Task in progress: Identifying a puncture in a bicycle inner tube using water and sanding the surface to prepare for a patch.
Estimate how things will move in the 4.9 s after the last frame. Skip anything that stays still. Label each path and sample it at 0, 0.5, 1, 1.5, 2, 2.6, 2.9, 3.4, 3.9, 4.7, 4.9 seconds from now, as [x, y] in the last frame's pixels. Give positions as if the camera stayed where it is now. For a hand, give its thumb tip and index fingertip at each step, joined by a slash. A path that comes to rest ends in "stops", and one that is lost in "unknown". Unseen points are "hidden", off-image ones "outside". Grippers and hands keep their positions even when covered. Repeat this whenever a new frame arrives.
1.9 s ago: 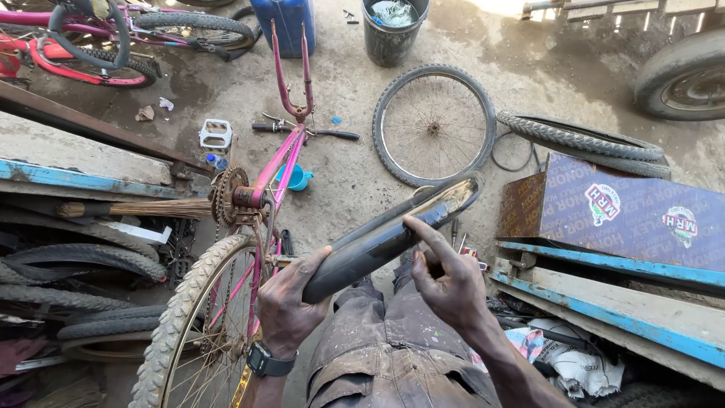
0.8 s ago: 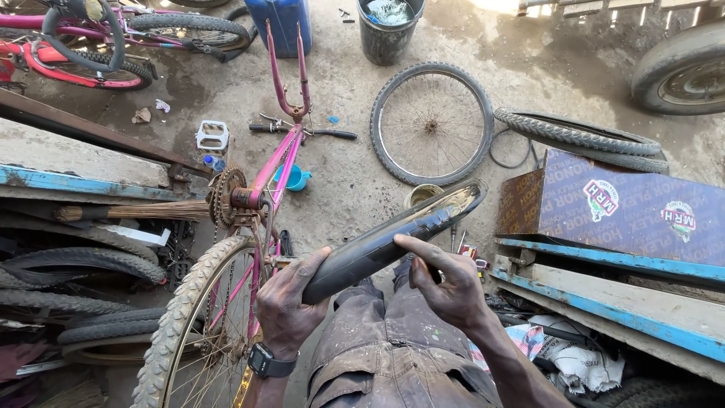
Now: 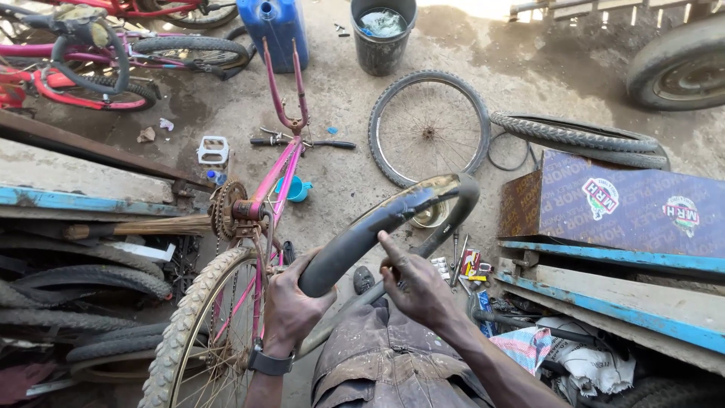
black bicycle inner tube: [379, 223] [377, 214] [373, 210] [370, 210] [366, 213] [366, 211] [406, 207] [413, 181] [434, 187] [410, 187] [404, 187]
left hand: [331, 291]/[324, 249] [332, 294]/[327, 255] [330, 291]/[323, 252] [326, 293]/[319, 251] [322, 295]/[313, 255] [261, 343]/[269, 273] [304, 310]/[306, 259] [329, 234]/[328, 223] [396, 217]/[384, 221] [392, 213]/[383, 215] [390, 213]/[380, 214]
right hand: [384, 274]/[384, 232] [389, 254]/[394, 213] [378, 256]/[380, 219] [381, 248]/[384, 208] [389, 259]/[389, 223] [458, 206]/[466, 159] [513, 210]/[524, 196] [484, 217]/[487, 207] [474, 209]/[476, 198] [430, 204]/[431, 197] [420, 203]/[422, 197]

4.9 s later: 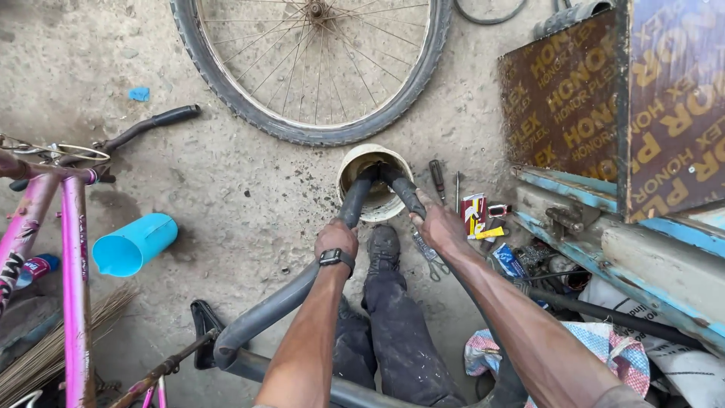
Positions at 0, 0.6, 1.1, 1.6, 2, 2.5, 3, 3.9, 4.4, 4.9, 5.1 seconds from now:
black bicycle inner tube: [378, 172] [405, 180] [411, 188] [411, 192] stops
left hand: [355, 230]/[336, 231] [378, 223]/[362, 222] [381, 226]/[364, 227] [381, 228]/[365, 229] [378, 224]/[367, 227] [383, 223]/[366, 225] [379, 210]/[363, 218] stops
right hand: [412, 218]/[419, 196] [424, 221]/[433, 207] [426, 228]/[435, 213] [423, 236]/[432, 219] [424, 238]/[432, 221] [425, 234]/[434, 219] [433, 234]/[441, 219] stops

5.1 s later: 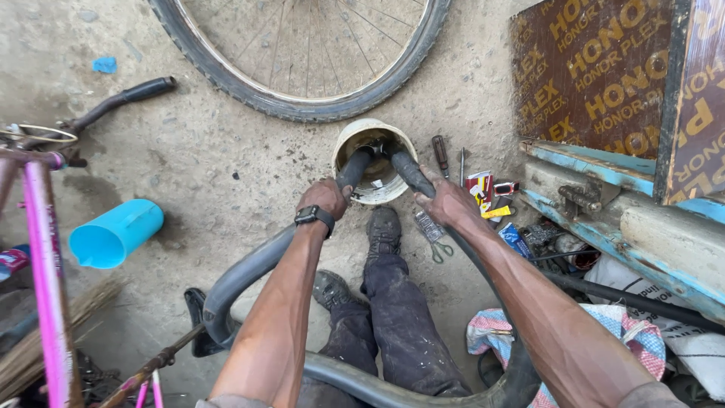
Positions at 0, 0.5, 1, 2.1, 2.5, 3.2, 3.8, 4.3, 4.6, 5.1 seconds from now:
black bicycle inner tube: [378, 150] [369, 177] [381, 164] [356, 196] [348, 205] [343, 211] [340, 212] stops
left hand: [345, 184]/[330, 195] [321, 236]/[306, 225] [279, 212]/[264, 185] [270, 236]/[269, 208] [264, 236]/[262, 210] [268, 243]/[266, 218] stops
right hand: [417, 199]/[422, 172] [444, 222]/[445, 188] [470, 212]/[473, 182] [421, 245]/[423, 232] [394, 205]/[387, 192] [360, 186]/[354, 183] [354, 240]/[338, 233] [357, 238]/[341, 230] stops

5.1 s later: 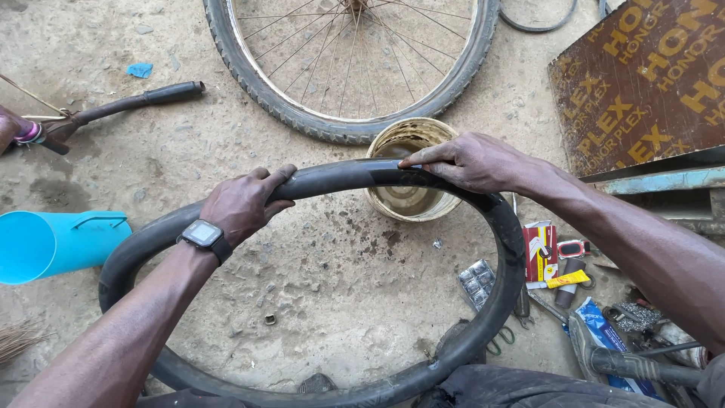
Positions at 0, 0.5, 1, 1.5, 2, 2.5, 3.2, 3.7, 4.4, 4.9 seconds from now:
right hand: [431, 171]/[405, 164] [439, 174]/[406, 167] [436, 182]/[408, 171] [428, 176]/[396, 164] [405, 194]/[387, 163] [422, 174]/[399, 156] [433, 156]/[401, 152] [447, 179]/[413, 164] [432, 179]/[398, 163] [416, 195]/[392, 170]

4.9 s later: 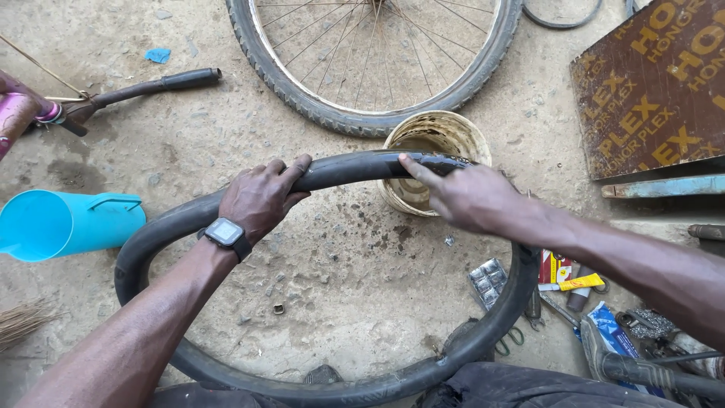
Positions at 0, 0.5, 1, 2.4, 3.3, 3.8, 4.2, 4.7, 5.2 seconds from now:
black bicycle inner tube: [392, 164] [397, 165] [404, 165] [418, 172] [423, 202] [508, 223] [500, 243] [433, 205] [410, 206]
left hand: [300, 196]/[305, 159] [302, 196]/[307, 159] [301, 195]/[307, 158] [297, 188]/[311, 157] [336, 250]/[337, 209] [415, 263]/[421, 214] [416, 282]/[412, 229] [376, 258]/[371, 206] [379, 259]/[374, 205]
right hand: [433, 189]/[408, 163] [414, 210]/[415, 180] [448, 185]/[424, 159] [462, 194]/[431, 154] [470, 220]/[442, 179] [566, 266]/[562, 177] [566, 289]/[579, 199] [703, 173]/[551, 81] [589, 165]/[520, 74]

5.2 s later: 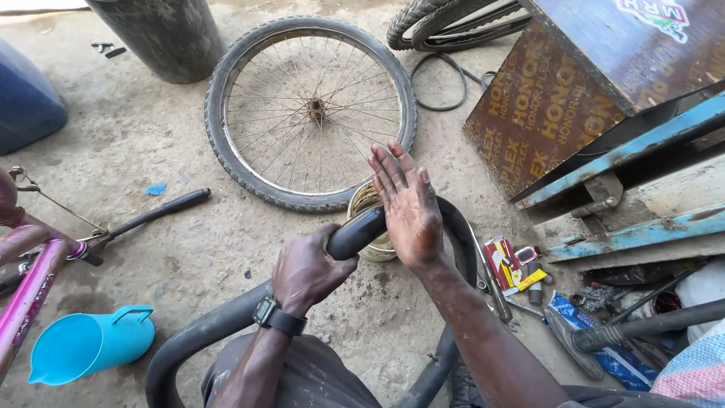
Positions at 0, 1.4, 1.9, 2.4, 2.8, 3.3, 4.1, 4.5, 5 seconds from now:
black bicycle inner tube: [365, 227] [381, 245] [377, 234] [367, 209] [339, 208] [371, 215] [448, 204] [400, 218] [372, 205]
left hand: [355, 263]/[343, 234] [359, 278]/[354, 248] [345, 267]/[338, 242] [327, 250]/[316, 225] [309, 247]/[297, 220] [327, 260]/[318, 219] [408, 233]/[407, 206] [386, 246]/[390, 214] [364, 243]/[359, 209]
right hand: [426, 168]/[391, 140] [406, 135]/[382, 124] [413, 154]/[390, 145] [297, 332]/[296, 332] [283, 348]/[263, 332] [420, 241]/[403, 186] [523, 88]/[472, 48] [438, 149]/[426, 88] [414, 224]/[419, 132]

